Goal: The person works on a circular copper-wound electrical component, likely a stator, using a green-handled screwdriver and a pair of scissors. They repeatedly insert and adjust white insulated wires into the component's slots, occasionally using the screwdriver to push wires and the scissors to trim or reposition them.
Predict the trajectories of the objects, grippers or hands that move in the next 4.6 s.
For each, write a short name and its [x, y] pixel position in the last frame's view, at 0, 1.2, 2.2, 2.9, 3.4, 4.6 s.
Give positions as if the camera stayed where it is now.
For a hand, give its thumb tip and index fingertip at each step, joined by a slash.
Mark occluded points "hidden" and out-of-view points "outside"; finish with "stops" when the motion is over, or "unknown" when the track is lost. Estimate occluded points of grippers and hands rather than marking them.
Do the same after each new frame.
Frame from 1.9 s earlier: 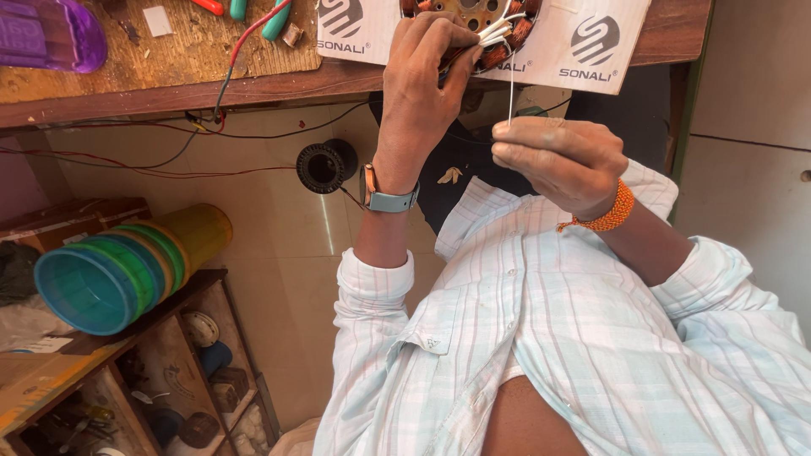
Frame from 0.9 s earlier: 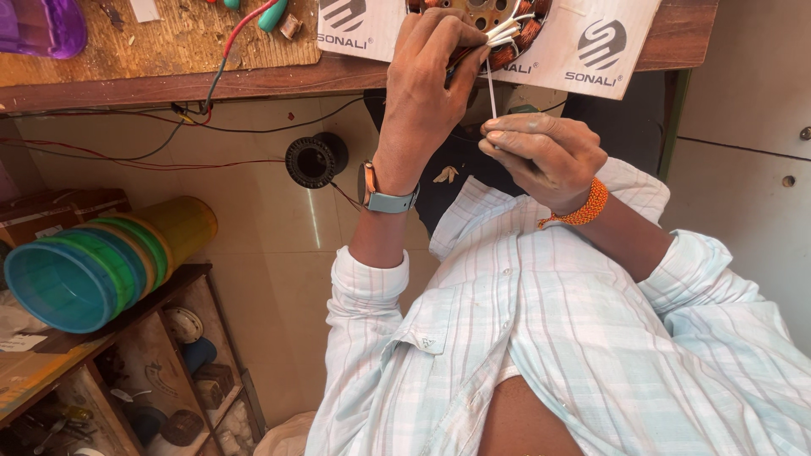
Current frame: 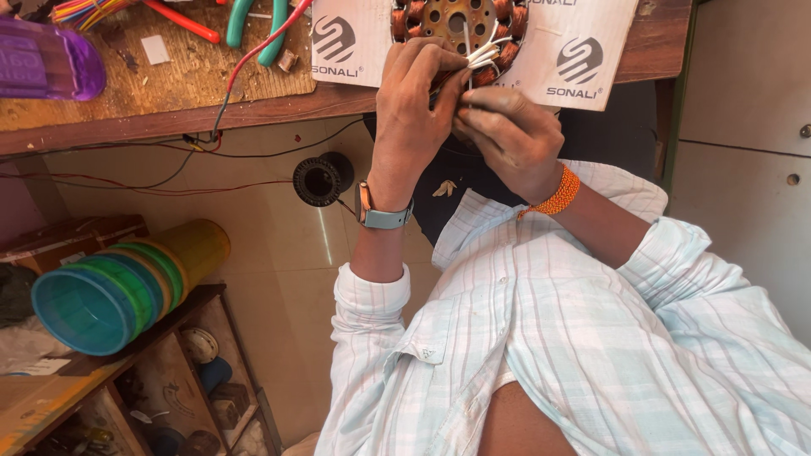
copper-wound circular stator with lead wires: [459, 22] [474, 32] [481, 25] [462, 25] [463, 24] [469, 30]
white cable tie: [468, 53] [462, 35] [464, 31] [466, 45] [495, 55] [490, 58]
left hand: [465, 72]/[458, 64] [483, 72]/[469, 65] [492, 75]/[483, 63] [480, 81]/[470, 69] [480, 79]/[468, 68] [491, 80]/[484, 70]
right hand: [454, 118]/[467, 112] [513, 36]/[508, 24] [521, 54]/[515, 40] [495, 13]/[463, 19] [512, 30]/[498, 19] [507, 30]/[495, 34]

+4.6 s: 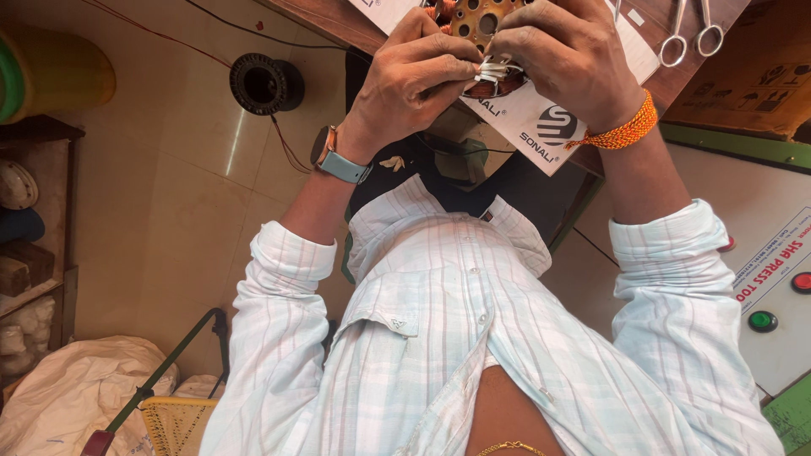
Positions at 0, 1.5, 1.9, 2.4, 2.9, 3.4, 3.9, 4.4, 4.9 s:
copper-wound circular stator with lead wires: [485, 27] [475, 23] [470, 28] [502, 43] [504, 30] [497, 32] [494, 30] [497, 36] [484, 39]
white cable tie: [487, 66] [490, 74] [484, 51] [494, 41] [512, 60] [497, 67] [500, 62] [487, 48] [489, 47]
left hand: [477, 86]/[477, 73] [472, 78]/[463, 69] [471, 73]/[464, 63] [471, 66]/[467, 28] [484, 70]/[496, 51] [483, 68]/[497, 42] [490, 72]/[494, 44] [471, 77]/[485, 34] [472, 64]/[475, 30]
right hand: [513, 51]/[505, 47] [480, 48]/[487, 43] [492, 29]/[494, 30] [544, 60]/[542, 53] [543, 62]/[544, 53] [519, 59]/[519, 52] [504, 72]/[519, 58] [502, 73]/[507, 64] [504, 75]/[505, 67]

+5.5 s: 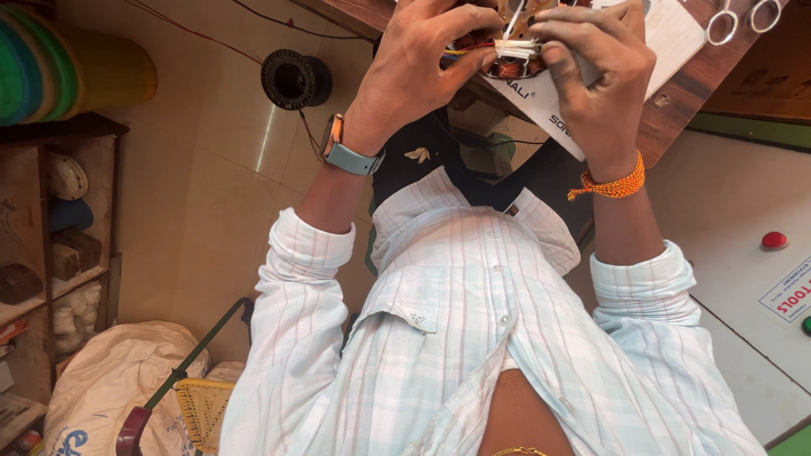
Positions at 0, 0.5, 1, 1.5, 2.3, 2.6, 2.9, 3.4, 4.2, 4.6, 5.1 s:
copper-wound circular stator with lead wires: [514, 15] [516, 4] outside outside [514, 0] [514, 0] outside outside outside outside outside
green-handled screwdriver: hidden hidden hidden hidden [639, 45] [640, 27] [643, 27] [636, 25] [595, 99] [575, 103] [545, 111]
white cable tie: [514, 22] [527, 32] stops
left hand: [493, 56]/[492, 21] [493, 51]/[489, 26] [503, 52]/[505, 22] [495, 47]/[503, 28] [505, 61]/[511, 30] [501, 61]/[509, 31] [502, 57]/[512, 28] [505, 60]/[509, 28] [506, 64]/[508, 30] [500, 62]/[505, 31] [493, 60]/[500, 31]
right hand: [540, 47]/[540, 27] [566, 60]/[550, 38] [714, 23]/[712, 20] outside [596, 35]/[629, 38] [599, 19]/[629, 12] [601, 8]/[635, 19] [591, 9]/[629, 14] [560, 74]/[606, 73] [541, 77]/[587, 84] [520, 76]/[557, 92]

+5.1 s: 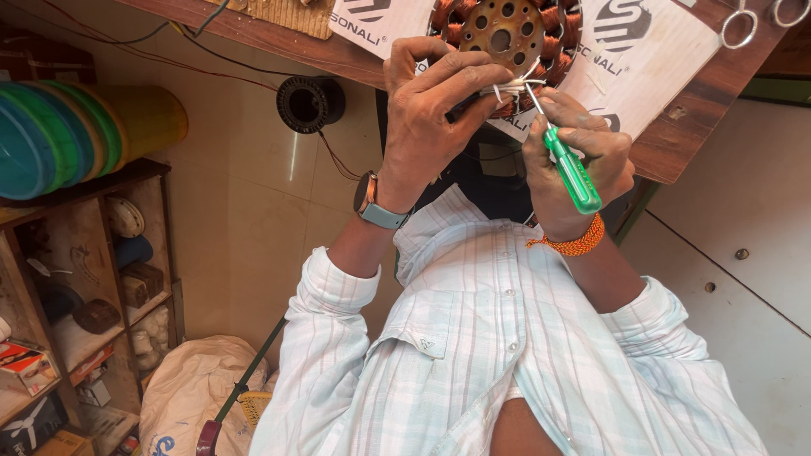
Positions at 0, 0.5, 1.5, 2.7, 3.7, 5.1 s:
green-handled screwdriver: [560, 149] [646, 125] [630, 118] [672, 109] [677, 115] [651, 114]
left hand: [501, 98]/[503, 73] [501, 98]/[502, 70] [476, 117]/[468, 58] [463, 92]/[468, 71] [475, 89]/[471, 72] [507, 96]/[540, 19]
right hand: [530, 115]/[571, 131] [604, 103]/[650, 99] [594, 108]/[600, 76] [657, 119]/[627, 75] [662, 129]/[632, 75] [624, 122]/[602, 72]

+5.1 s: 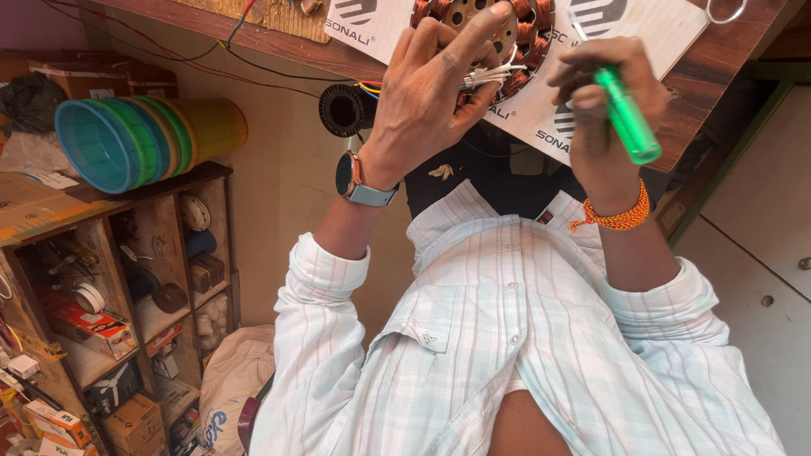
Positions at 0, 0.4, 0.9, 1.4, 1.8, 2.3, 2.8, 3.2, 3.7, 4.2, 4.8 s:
copper-wound circular stator with lead wires: [483, 30] [473, 32] [469, 35] [462, 34] [464, 32] [470, 38] [462, 36] [448, 48] [438, 42] [457, 49] [467, 44]
green-handled screwdriver: [612, 89] [573, 88] [566, 85] [557, 85] [556, 81] [613, 97] [627, 16] outside stops
white cable tie: [509, 61] [509, 61] [509, 61] [509, 61] [509, 61] [509, 61] [509, 61] [509, 61] [483, 58] [458, 56] [454, 49]
left hand: [489, 85]/[493, 8] [494, 84]/[478, 46] [492, 88]/[481, 53] [490, 85]/[479, 47] [485, 80]/[462, 17] [486, 84]/[450, 14] [482, 81]/[433, 9] [484, 84]/[414, 11] [480, 79]/[400, 13] [451, 61]/[437, 33] [455, 60]/[438, 38]
right hand: [581, 98]/[571, 54] [528, 92]/[534, 54] [525, 102]/[535, 60] [518, 102]/[527, 63] [517, 97]/[524, 54] [597, 95]/[580, 46] [671, 47]/[699, 3] [471, 86]/[476, 55] [456, 25]/[471, 29] [464, 24]/[474, 22] outside

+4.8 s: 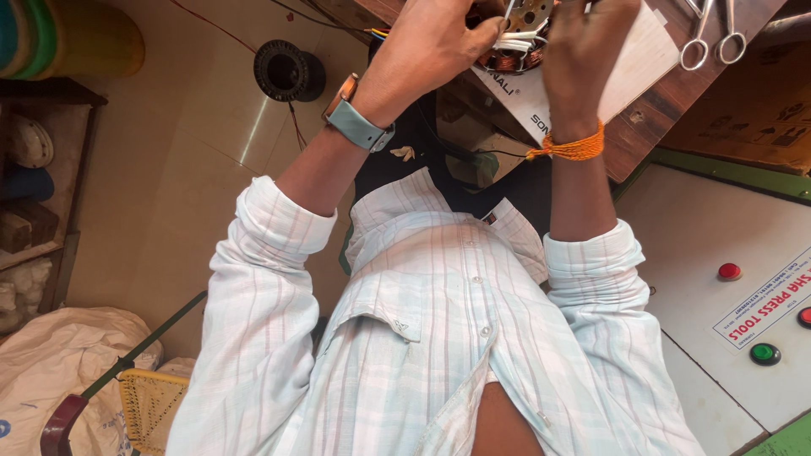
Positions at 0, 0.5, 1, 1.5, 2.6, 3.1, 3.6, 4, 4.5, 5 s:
copper-wound circular stator with lead wires: [517, 15] [533, 11] [528, 6] outside [496, 52] [581, 105] [647, 167] [619, 39] [636, 17] [645, 11]
white cable tie: [509, 13] [556, 32] stops
white cable tie: hidden hidden hidden hidden hidden hidden [754, 363] [624, 109] [623, 95] [641, 78]
left hand: [503, 25]/outside [521, 61]/[534, 28] [516, 57]/[523, 42] [505, 53]/[512, 37] [509, 125]/[508, 107] [587, 165]/[596, 141] [631, 189]/[645, 166] [609, 54]/[621, 20] [627, 43]/[634, 7] [632, 51]/[640, 26]
right hand: outside [694, 76]/[666, 90] [641, 104]/[621, 103] [635, 100]/[611, 103] [672, 452]/outside unknown

